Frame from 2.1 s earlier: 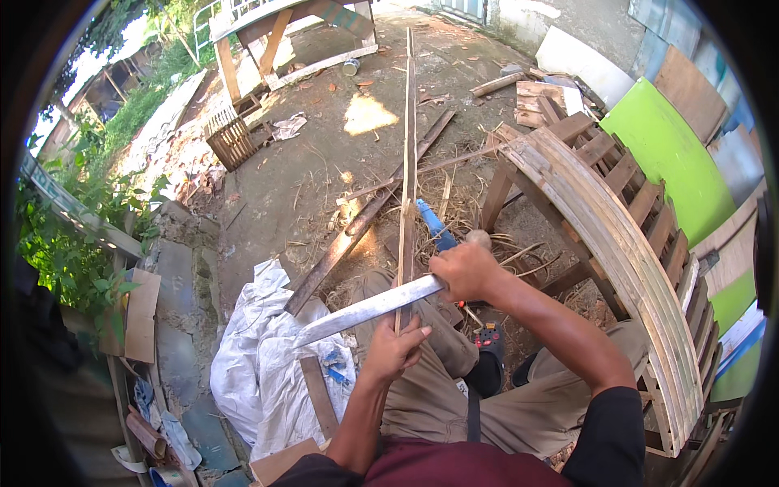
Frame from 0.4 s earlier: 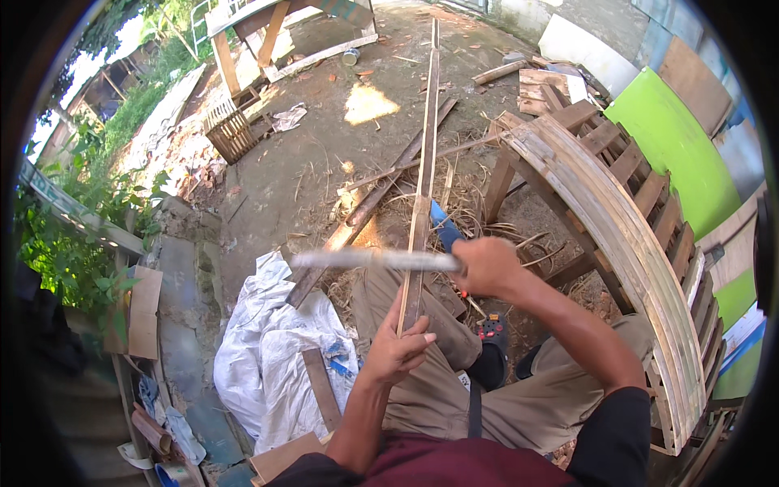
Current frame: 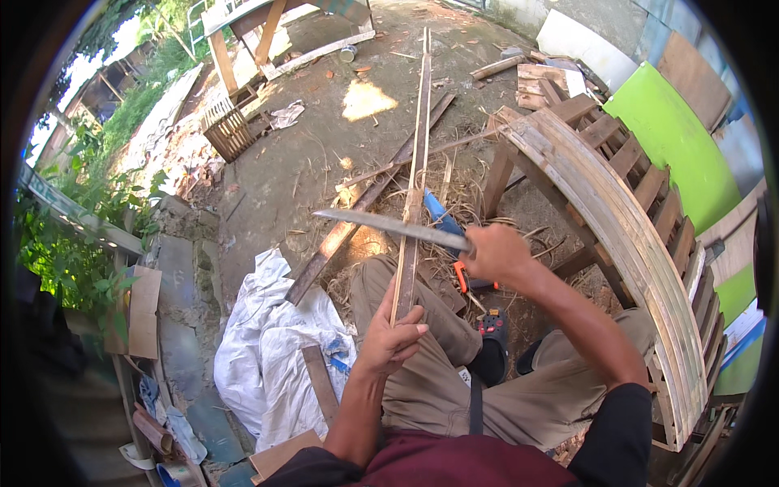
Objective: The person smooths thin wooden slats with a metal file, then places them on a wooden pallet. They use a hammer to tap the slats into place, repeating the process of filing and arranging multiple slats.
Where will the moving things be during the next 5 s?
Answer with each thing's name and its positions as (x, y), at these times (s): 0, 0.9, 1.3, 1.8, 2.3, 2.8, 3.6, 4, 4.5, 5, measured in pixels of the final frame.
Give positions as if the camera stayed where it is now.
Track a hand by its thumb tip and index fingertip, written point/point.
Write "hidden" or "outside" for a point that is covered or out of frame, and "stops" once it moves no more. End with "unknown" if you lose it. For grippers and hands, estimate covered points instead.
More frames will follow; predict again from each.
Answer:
long thin bamboo slat: (419, 164) (425, 155) (413, 152) (428, 161) (450, 149) (438, 158) (447, 165) (440, 167) (420, 146) (435, 151)
machete-like metal blade with wooden handle: (408, 229) (427, 201) (391, 253) (415, 214) (397, 276) (396, 274) (389, 303) (461, 148) (437, 209) (406, 266)
left hand: (428, 328)/(405, 269) (429, 340)/(406, 277) (420, 322)/(404, 266) (421, 335)/(410, 272) (401, 294)/(414, 300) (398, 297)/(395, 330) (414, 304)/(441, 275) (409, 319)/(434, 288) (407, 293)/(417, 272) (425, 306)/(424, 280)
right hand: (460, 261)/(472, 247) (469, 239)/(481, 229) (453, 273)/(465, 261) (469, 249)/(476, 240) (458, 281)/(470, 267) (461, 259)/(475, 247) (461, 269)/(475, 254) (493, 206)/(507, 205) (475, 250)/(487, 242) (455, 263)/(464, 249)

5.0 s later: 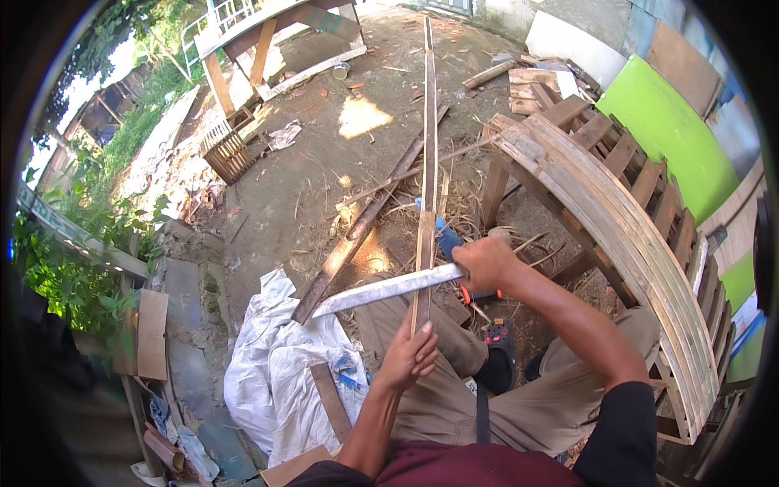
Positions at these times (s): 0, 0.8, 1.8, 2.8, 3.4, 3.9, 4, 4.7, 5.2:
long thin bamboo slat: (430, 168) (425, 172) (421, 172) (418, 166) (424, 132) (424, 166) (426, 167) (424, 162) (432, 158)
machete-like metal blade with wooden handle: (408, 282) (420, 244) (406, 288) (471, 165) (472, 100) (440, 199) (416, 249) (413, 249) (427, 233)
left hand: (427, 322)/(426, 296) (423, 324)/(420, 295) (430, 319)/(422, 294) (422, 336)/(416, 304) (414, 346)/(429, 321) (428, 264)/(441, 271) (429, 269)/(439, 277) (425, 298)/(432, 306) (433, 300)/(438, 309)
right hand: (456, 277)/(464, 263) (464, 266)/(473, 253) (462, 290)/(469, 274) (488, 213)/(500, 218) (428, 187)/(443, 196) (459, 241)/(479, 241) (464, 265)/(483, 258) (467, 259)/(480, 244) (477, 250)/(490, 239)

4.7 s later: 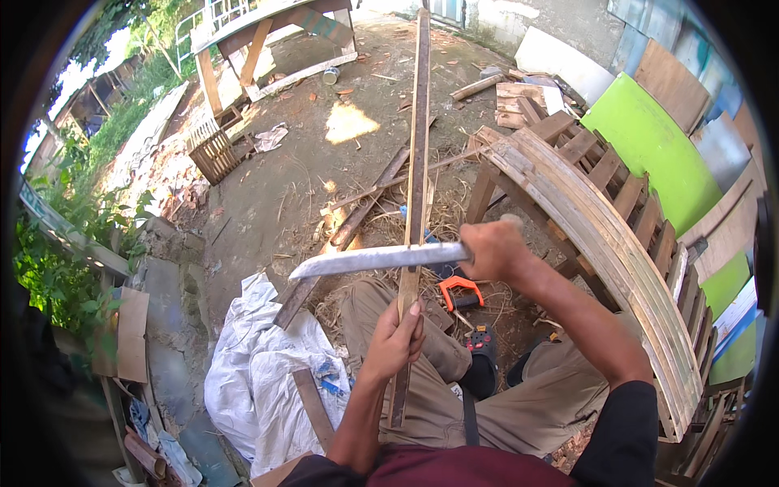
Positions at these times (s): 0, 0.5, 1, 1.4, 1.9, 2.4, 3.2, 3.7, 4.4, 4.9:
long thin bamboo slat: (417, 170) (426, 167) (437, 167) (453, 162) (439, 161) (428, 156) (466, 172) (464, 155) (453, 155) (470, 176)
machete-like metal blade with wooden handle: (402, 256) (416, 240) (431, 219) (419, 249) (410, 271) (410, 254) (469, 141) (481, 113) (449, 176) (524, 98)
left hand: (415, 302)/(422, 311) (424, 305)/(428, 314) (435, 300)/(441, 305) (443, 316)/(446, 322) (438, 308)/(442, 311) (429, 313)/(434, 315) (441, 319)/(445, 322) (437, 326)/(439, 328) (437, 315)/(441, 317) (436, 331)/(441, 334)
right hand: (455, 266)/(468, 251) (464, 257)/(477, 247) (473, 246)/(485, 236) (485, 226)/(498, 216) (471, 246)/(483, 235) (474, 233)/(487, 223) (501, 183)/(514, 179) (522, 165)/(531, 164) (498, 209)/(510, 201) (528, 139)/(540, 142)

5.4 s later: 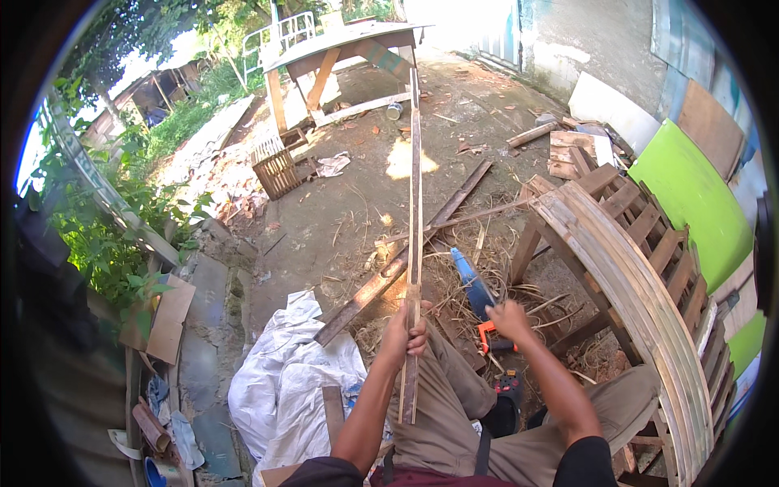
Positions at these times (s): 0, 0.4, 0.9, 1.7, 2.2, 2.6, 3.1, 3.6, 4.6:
long thin bamboo slat: (415, 213) (404, 227) (405, 174) (447, 48) (318, 112) (352, 227) (408, 312) (404, 302) (390, 313)
machete-like metal blade with wooden handle: (483, 292) (465, 345) (468, 282) (418, 39) (393, 154) (424, 193) (383, 281) (408, 286) (341, 306)
left hand: (398, 301)/(426, 306) (392, 307)/(413, 313) (386, 304)/(405, 320) (394, 232)/(387, 216) unknown
right hand: (484, 309)/(499, 319) (477, 365)/(486, 354) (467, 301)/(475, 311) (422, 132)/(434, 119) (406, 202)/(413, 180) (411, 238)/(434, 220) (391, 326)/(406, 319) (408, 330)/(419, 326) (397, 341)/(406, 333)

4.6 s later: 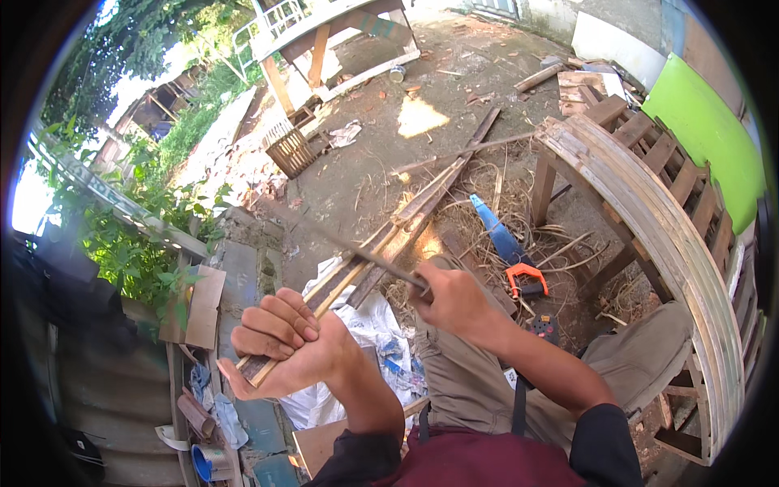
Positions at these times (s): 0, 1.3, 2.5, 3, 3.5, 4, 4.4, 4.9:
long thin bamboo slat: (389, 237) (383, 243) (330, 246) (357, 245) (369, 229) (387, 213) (417, 243) (472, 264)
machete-like metal blade with wooden handle: (359, 252) (441, 229) (423, 224) (384, 264) (417, 239) (443, 201) (434, 212) (476, 219)
left hand: (206, 371)/(270, 362) (229, 358)/(281, 355) (214, 326)/(234, 296) (230, 344)/(259, 331) (222, 330)/(256, 322) (239, 308)/(273, 315) (339, 347)/(333, 344) (398, 224)/(420, 231)
right hand: (418, 281)/(427, 273) (459, 267)/(471, 262) (432, 279)/(442, 277) (402, 291)/(420, 289) (424, 259)/(441, 266) (451, 237)/(467, 244) (428, 243)/(425, 265) (462, 263)/(470, 278)

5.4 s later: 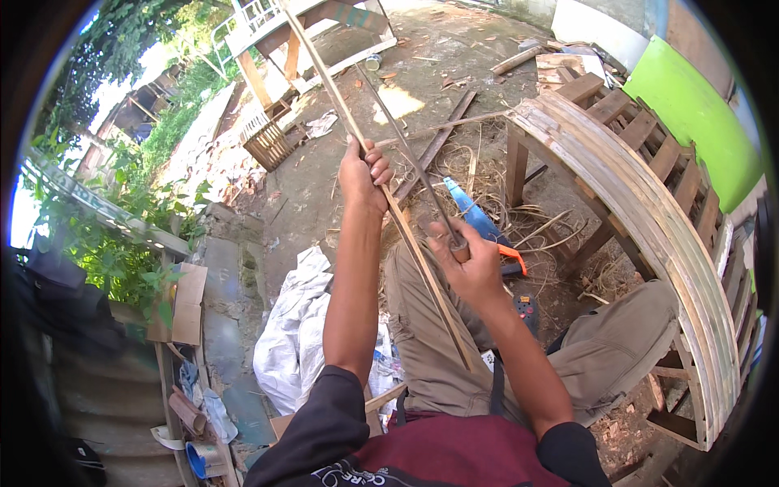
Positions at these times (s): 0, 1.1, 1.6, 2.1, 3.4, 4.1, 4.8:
long thin bamboo slat: (369, 158) (288, 183) (263, 183) (324, 210) (300, 224) (322, 200) (674, 161)
machete-like metal blade with wooden handle: (420, 170) (382, 223) (469, 237) (424, 207) (424, 243) (502, 281) (575, 294)
left hand: (347, 135)/(367, 147) (245, 185)/(296, 181) (185, 190)/(232, 177) (286, 208)/(333, 215) (263, 199)/(307, 226) (298, 209)/(343, 199) (641, 162)/(622, 141)
right hand: (432, 240)/(444, 225) (421, 269)/(433, 266) (466, 259)/(477, 263) (434, 254)/(446, 251) (441, 266)/(450, 261) (517, 278)/(526, 276) (700, 275)/(697, 276)

